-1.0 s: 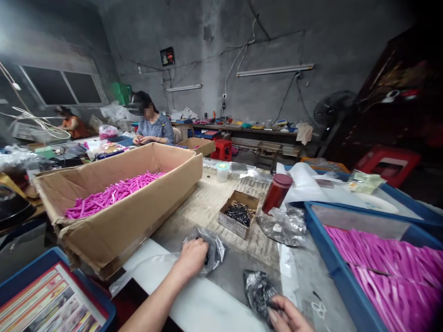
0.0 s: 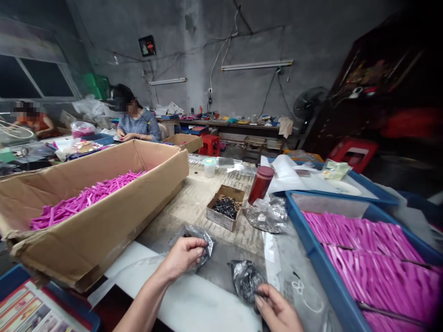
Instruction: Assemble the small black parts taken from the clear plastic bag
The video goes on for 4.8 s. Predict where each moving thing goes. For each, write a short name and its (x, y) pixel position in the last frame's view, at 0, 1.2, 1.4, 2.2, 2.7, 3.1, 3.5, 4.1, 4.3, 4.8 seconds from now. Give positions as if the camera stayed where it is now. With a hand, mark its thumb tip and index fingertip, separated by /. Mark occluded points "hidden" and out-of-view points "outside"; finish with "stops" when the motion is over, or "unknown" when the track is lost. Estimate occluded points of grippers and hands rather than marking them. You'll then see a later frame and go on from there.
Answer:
small black part: (206, 244) (225, 267) (226, 269) (225, 269) (227, 273) (233, 274) (233, 276) (234, 277) (236, 276) (245, 282)
left hand: (208, 250)/(209, 247) (228, 267)/(225, 270) (230, 269)/(226, 272) (228, 270)/(224, 274) (231, 275)/(227, 277) (236, 275)/(234, 278) (235, 278)/(233, 281) (237, 278)/(233, 282) (239, 277)/(236, 280) (247, 280)/(243, 284)
right hand: (256, 297)/(253, 297) (257, 281)/(250, 282) (254, 283)/(245, 285) (254, 286)/(247, 290) (253, 284)/(248, 290) (255, 286)/(248, 291) (254, 285)/(247, 284) (252, 281)/(246, 281) (251, 278)/(250, 282) (249, 282)/(246, 283)

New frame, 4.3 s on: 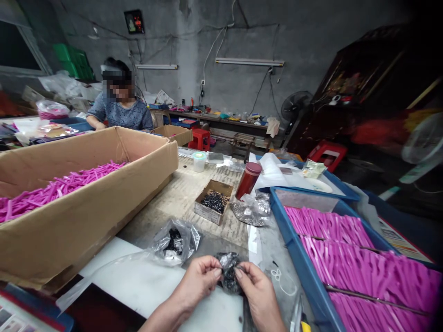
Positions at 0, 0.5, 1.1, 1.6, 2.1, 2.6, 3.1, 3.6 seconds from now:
small black part: (221, 269) (230, 274) (230, 278) stops
left hand: (225, 270)/(221, 273) (232, 273)/(228, 276) (231, 272)/(228, 277) (233, 276)/(230, 280) (234, 282)/(231, 287) (232, 279)/(228, 283) (231, 284)/(232, 293) (228, 280)/(232, 292)
right hand: (235, 270)/(235, 274) (234, 274)/(230, 275) (234, 281)/(230, 285) (235, 279)/(231, 285) (235, 280)/(231, 287) (235, 283)/(230, 289) (234, 284)/(231, 293) (232, 279)/(231, 291)

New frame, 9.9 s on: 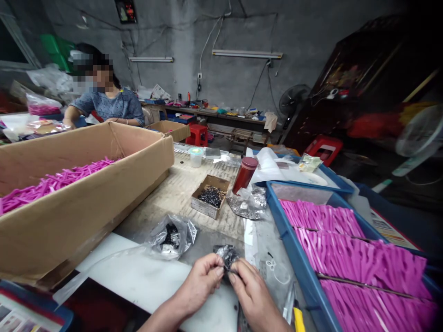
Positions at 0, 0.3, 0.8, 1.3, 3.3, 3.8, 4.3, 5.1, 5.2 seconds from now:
small black part: hidden hidden hidden hidden hidden hidden (174, 238) (219, 263) (223, 266)
left hand: (226, 268)/(224, 272) (226, 269)/(223, 274) (226, 270)/(223, 274) (225, 272)/(224, 278) (178, 224)/(183, 230) (172, 241)/(176, 246) (169, 236)/(176, 240) (218, 271)/(227, 262) (219, 275)/(230, 269)

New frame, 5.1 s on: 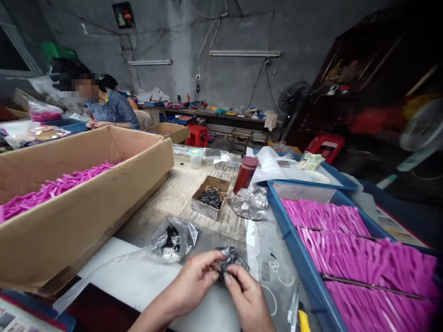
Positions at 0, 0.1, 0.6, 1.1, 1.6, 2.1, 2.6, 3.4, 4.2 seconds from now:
small black part: (220, 267) (224, 270) (227, 275) (218, 267) (217, 269) (220, 272) (226, 273) (230, 276) (230, 279)
left hand: (220, 275)/(228, 265) (221, 279)/(232, 272) (225, 279)/(227, 286) (215, 270)/(218, 278) (214, 272)/(217, 279) (218, 275)/(221, 282) (228, 277)/(229, 284) (231, 277)/(230, 281) (228, 282)/(229, 291)
right hand: (227, 276)/(222, 276) (227, 277)/(222, 278) (232, 277)/(227, 280) (236, 267)/(229, 271) (235, 268)/(227, 271) (234, 269)/(227, 261) (235, 267)/(235, 273) (234, 277)/(231, 284) (233, 279)/(232, 289)

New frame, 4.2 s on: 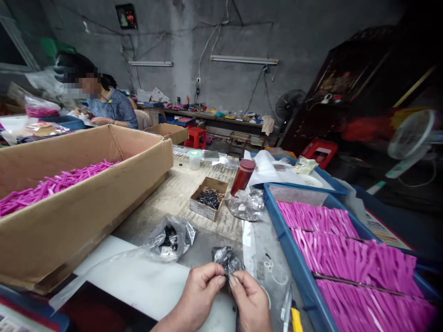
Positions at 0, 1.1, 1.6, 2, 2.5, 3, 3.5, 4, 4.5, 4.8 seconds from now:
small black part: (227, 276) (207, 224) (190, 214) hidden hidden hidden hidden hidden hidden hidden
small black part: hidden hidden hidden hidden hidden (187, 247) (206, 263) (224, 272) stops
left hand: (225, 278)/(225, 287) (209, 221)/(210, 227) (187, 216)/(192, 219) (171, 242)/(174, 247) (170, 240)/(173, 245) (186, 249)/(184, 252) (202, 267)/(204, 269) (218, 279)/(221, 286) (229, 274)/(225, 276) (229, 274)/(227, 269)
right hand: (229, 276)/(228, 285) (231, 269)/(226, 269) unknown

